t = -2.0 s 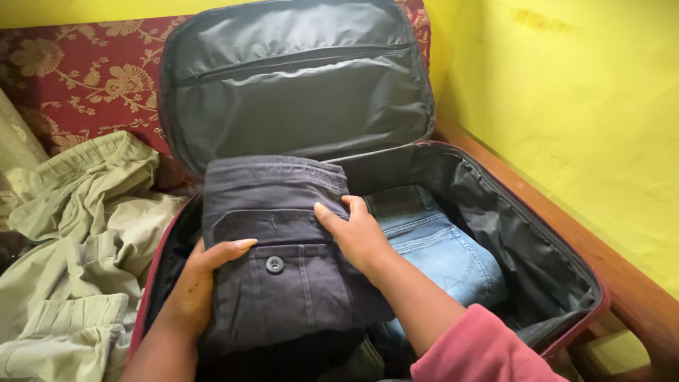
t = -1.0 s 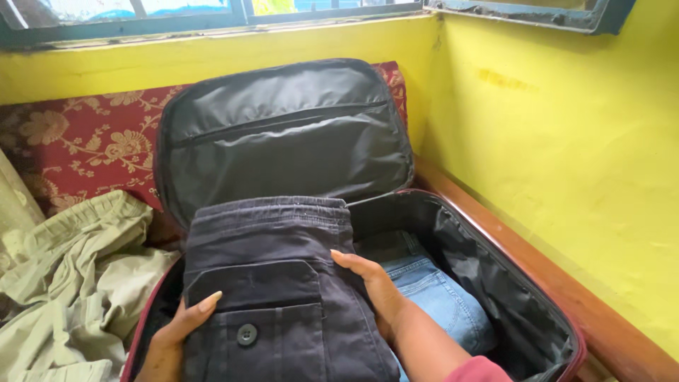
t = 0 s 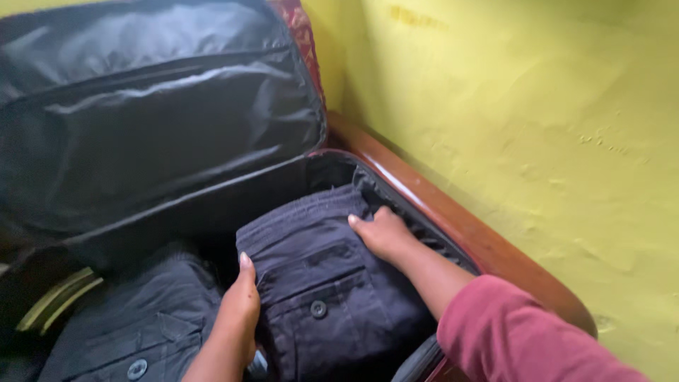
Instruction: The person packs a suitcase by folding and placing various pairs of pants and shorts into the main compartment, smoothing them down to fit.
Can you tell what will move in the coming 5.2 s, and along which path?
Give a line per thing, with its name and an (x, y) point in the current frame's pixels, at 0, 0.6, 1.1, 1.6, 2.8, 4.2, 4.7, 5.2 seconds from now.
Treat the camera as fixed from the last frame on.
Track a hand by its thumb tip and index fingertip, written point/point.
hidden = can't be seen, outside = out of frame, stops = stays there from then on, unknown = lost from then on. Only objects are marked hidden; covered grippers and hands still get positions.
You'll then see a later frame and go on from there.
left hand: (243, 259)/(253, 281) (272, 259)/(253, 282) (309, 245)/(274, 216) (325, 269)/(295, 232) (150, 325)/(113, 285) (69, 327)/(28, 310) outside outside
right hand: (351, 220)/(378, 220) (358, 215)/(368, 192) (317, 225)/(327, 181) (317, 252)/(320, 212) (304, 283)/(304, 236) (113, 356)/(120, 303) outside outside

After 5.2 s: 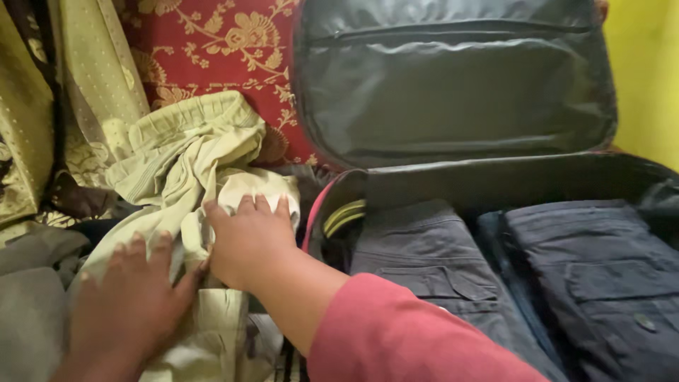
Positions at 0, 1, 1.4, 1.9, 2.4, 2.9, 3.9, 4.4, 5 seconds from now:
beige cargo pants: (186, 218) (162, 247) (293, 233) (307, 206) (295, 207) (294, 222) (385, 199) (424, 146) (483, 259)
left hand: (197, 272)/(164, 234) (216, 291)/(198, 279) (332, 123)/(315, 109) (531, 114)/(498, 103) (499, 221)/(484, 186) (518, 238)/(523, 236) (477, 95)/(496, 75) (377, 163)/(384, 122) outside
right hand: (209, 255)/(211, 197) (233, 261)/(209, 209) (436, 229)/(385, 154) (530, 142)/(515, 120) (551, 144)/(529, 133) (519, 147)/(511, 141) (491, 105)/(473, 109) outside outside

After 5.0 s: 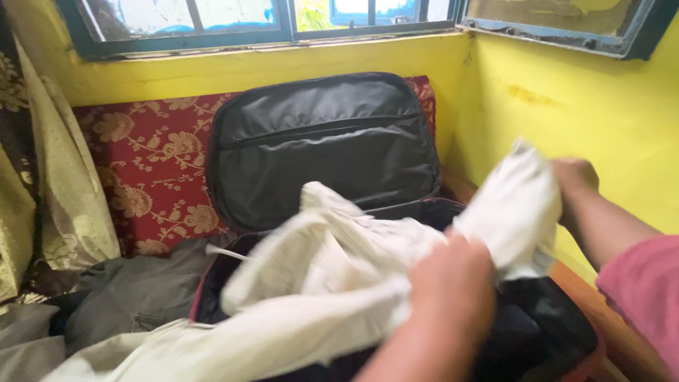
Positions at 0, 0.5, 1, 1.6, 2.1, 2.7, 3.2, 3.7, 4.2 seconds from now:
beige cargo pants: (345, 281) (366, 299) (338, 311) (344, 309) (355, 289) (393, 250) (364, 275) (370, 299) (371, 290)
left hand: (472, 277)/(470, 265) (327, 254)/(317, 254) (284, 280)/(251, 289) (265, 265)/(265, 280) (248, 248)/(234, 254) (191, 94)/(205, 80) (311, 125)/(296, 134) (328, 119)/(328, 116) (352, 114)/(336, 120)
right hand: (545, 164)/(539, 170) (403, 206)/(399, 198) (336, 205)/(352, 191) (357, 205)/(356, 201) (393, 174)/(392, 159) (582, 108)/(511, 99) (347, 143)/(359, 136) (335, 123)/(342, 123) (351, 126)/(345, 123)

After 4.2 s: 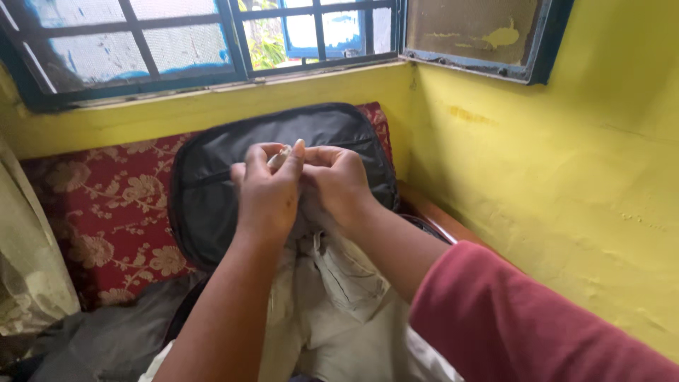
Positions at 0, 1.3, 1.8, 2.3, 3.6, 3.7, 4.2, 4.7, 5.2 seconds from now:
beige cargo pants: (329, 302) (336, 250) (338, 236) (343, 233) (294, 257) (289, 263) (268, 272) (372, 52) (354, 290)
left hand: (294, 147)/(282, 151) (353, 125)/(293, 113) (356, 93)/(296, 86) (327, 81)/(264, 82) (194, 115)/(143, 153) (185, 125)/(132, 153) (131, 130)/(91, 166) (118, 123)/(127, 127) (177, 316)/(183, 296)
right hand: (295, 156)/(290, 154) (349, 240)/(346, 188) (373, 202)/(362, 176) (391, 247)/(392, 233) (351, 301)/(343, 268) (354, 320)/(341, 280) (362, 350)/(338, 319) outside (416, 336)/(420, 329)

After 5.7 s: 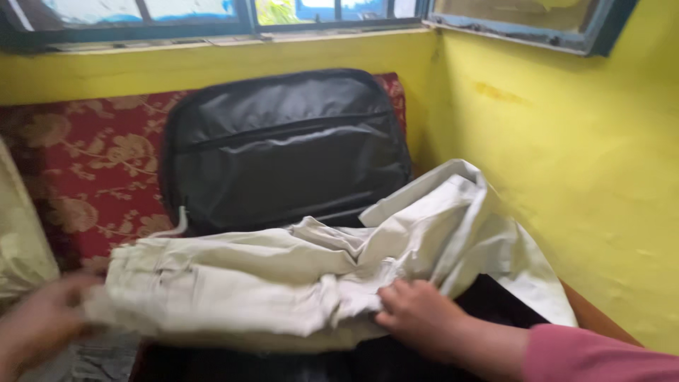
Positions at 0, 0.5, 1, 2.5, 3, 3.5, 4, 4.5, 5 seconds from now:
beige cargo pants: (339, 276) (293, 283) (307, 271) (297, 280) (309, 279) (292, 288) (287, 288) (278, 291) (281, 287)
left hand: (119, 306)/(121, 287) (344, 347)/(345, 263) (327, 285)/(342, 253) (227, 309)/(221, 281) (235, 309)/(232, 289) (241, 295)/(241, 270) (235, 307)/(245, 267) (235, 320)/(241, 274) (234, 315)/(238, 268)
right hand: (394, 319)/(389, 311) (376, 310)/(377, 306) (389, 288)/(356, 273) (429, 260)/(405, 260) (438, 195)/(436, 193) (441, 320)/(427, 311) (474, 305)/(472, 289) (362, 341)/(339, 331) (372, 355)/(359, 338)

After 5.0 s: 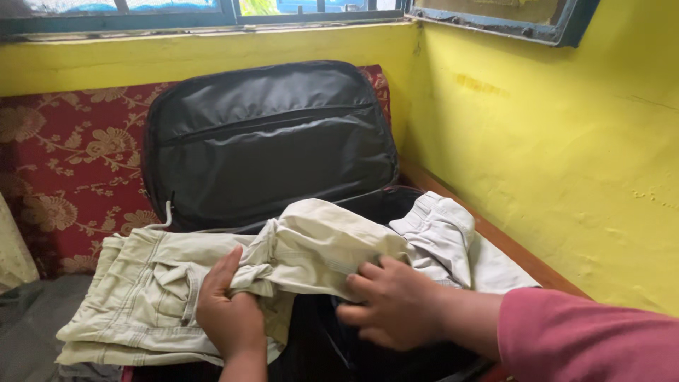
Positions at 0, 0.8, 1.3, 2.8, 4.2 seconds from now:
beige cargo pants: (281, 263) (236, 258) (234, 261) (260, 280) (291, 277)
left hand: (234, 291)/(237, 246) (337, 269)/(303, 200) (269, 235)/(280, 215) (407, 328)/(384, 274) (415, 325)/(402, 282)
right hand: (372, 326)/(359, 311) (384, 206)/(377, 204) (360, 239)/(346, 221) (430, 268)/(424, 226) (435, 284)/(440, 247)

